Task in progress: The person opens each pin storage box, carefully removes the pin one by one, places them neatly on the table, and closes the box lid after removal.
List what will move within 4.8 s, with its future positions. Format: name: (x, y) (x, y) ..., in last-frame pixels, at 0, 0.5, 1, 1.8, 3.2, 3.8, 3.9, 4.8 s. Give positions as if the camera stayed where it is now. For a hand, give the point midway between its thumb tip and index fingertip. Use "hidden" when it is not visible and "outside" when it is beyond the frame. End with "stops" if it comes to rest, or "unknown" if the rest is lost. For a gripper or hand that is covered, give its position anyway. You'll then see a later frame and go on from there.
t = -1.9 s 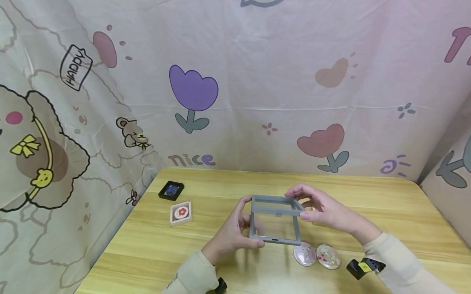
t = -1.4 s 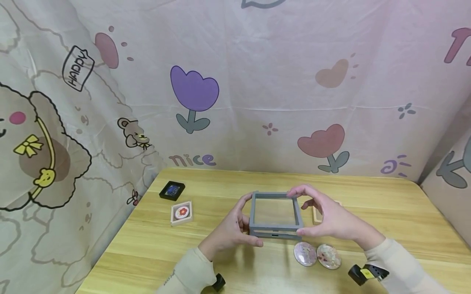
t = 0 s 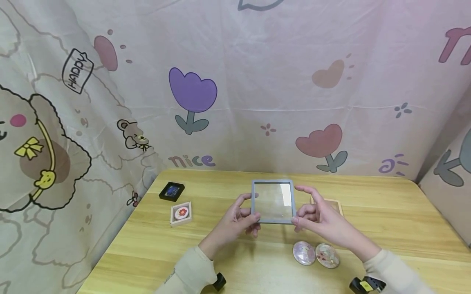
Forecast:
gray square frame box with clear film: (273, 202) (275, 202) (276, 203) (279, 206) (287, 206) stops
left hand: (254, 206) (256, 208) (257, 210) (261, 212) (259, 218) (262, 220) stops

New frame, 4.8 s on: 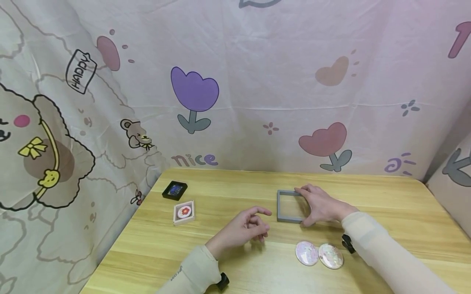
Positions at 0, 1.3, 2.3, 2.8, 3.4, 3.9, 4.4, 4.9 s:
small black frame box: (174, 190) (174, 190) (174, 190) (174, 190) (174, 191) (175, 190) (178, 188) (189, 188)
round dark blue pin: (174, 190) (174, 190) (174, 190) (175, 190) (175, 189) (175, 189) (178, 188) (189, 187)
left hand: (266, 223) (245, 214) (201, 197) (180, 191) (167, 187) (165, 187) (171, 188) (183, 189)
right hand: (295, 209) (263, 204) (230, 214) (214, 213) (205, 210) stops

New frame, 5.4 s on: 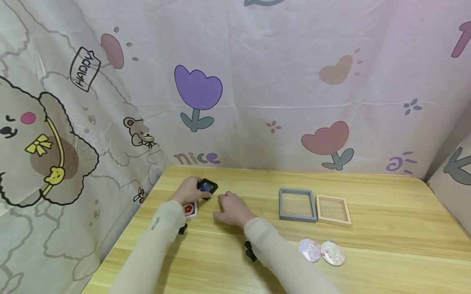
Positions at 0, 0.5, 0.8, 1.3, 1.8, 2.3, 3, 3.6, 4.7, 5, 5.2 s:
small black frame box: (208, 188) (219, 194) (221, 196) (228, 199) (233, 196) (237, 201) (244, 197) (249, 200) (262, 224) (265, 226) (266, 222)
round dark blue pin: (207, 188) (219, 193) (221, 195) (228, 197) (233, 196) (238, 201) (244, 195) (248, 199) (262, 222) (265, 224) (267, 220)
left hand: (201, 188) (212, 192) (210, 195) (213, 203) (219, 206) (221, 207) (231, 206) (237, 207) (249, 227) (251, 226) (252, 221)
right hand: (211, 208) (217, 211) (221, 211) (227, 209) (232, 205) (239, 208) (243, 204) (247, 208) (268, 213) (273, 216) (276, 213)

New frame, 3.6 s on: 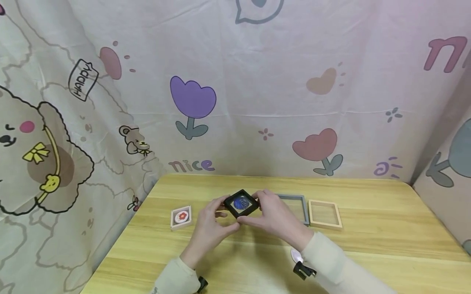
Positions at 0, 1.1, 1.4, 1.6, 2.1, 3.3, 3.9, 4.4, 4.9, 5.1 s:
small black frame box: (241, 204) (255, 227) (258, 229) (258, 225) (258, 209) (266, 228) (271, 233) (272, 240) stops
round dark blue pin: (241, 203) (255, 226) (258, 228) (260, 224) (259, 208) (267, 228) (271, 233) (272, 241) stops
left hand: (231, 212) (243, 231) (245, 230) (246, 226) (248, 218) (257, 231) (257, 235) (260, 242) stops
right hand: (241, 213) (261, 217) (266, 220) (269, 217) (270, 205) (266, 223) (268, 235) (268, 244) stops

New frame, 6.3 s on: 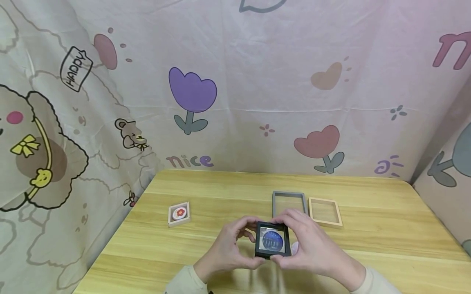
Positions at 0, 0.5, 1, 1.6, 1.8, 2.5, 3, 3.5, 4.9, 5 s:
small black frame box: (272, 240) (271, 237) (268, 237) (268, 234) (268, 234) (266, 230) (264, 226) (265, 225) (249, 217) (246, 215)
round dark blue pin: (272, 241) (271, 237) (269, 238) (269, 238) (269, 238) (267, 234) (264, 229) (264, 233) (280, 230) (280, 230)
left hand: (261, 244) (259, 243) (257, 242) (257, 241) (257, 242) (254, 237) (253, 233) (254, 236) (237, 226) (235, 225)
right hand: (268, 244) (267, 237) (271, 227) (274, 218) (274, 216) (278, 211) (267, 229) (253, 236) (268, 232) (269, 234)

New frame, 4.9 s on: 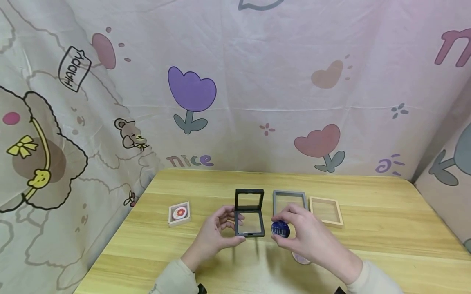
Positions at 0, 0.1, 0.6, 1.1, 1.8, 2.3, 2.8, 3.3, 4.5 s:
small black frame box: (249, 217) (246, 215) (243, 214) (245, 214) (245, 214) (248, 217) (256, 221) (264, 226) (265, 231)
round dark blue pin: (280, 229) (281, 230) (277, 239) (277, 244) (276, 247) (277, 249) stops
left hand: (238, 226) (235, 225) (232, 224) (233, 224) (234, 224) (237, 226) (244, 231) (252, 236) (254, 235)
right hand: (269, 232) (269, 234) (268, 244) (267, 251) (267, 255) (268, 255) (271, 218) (273, 207) (272, 220)

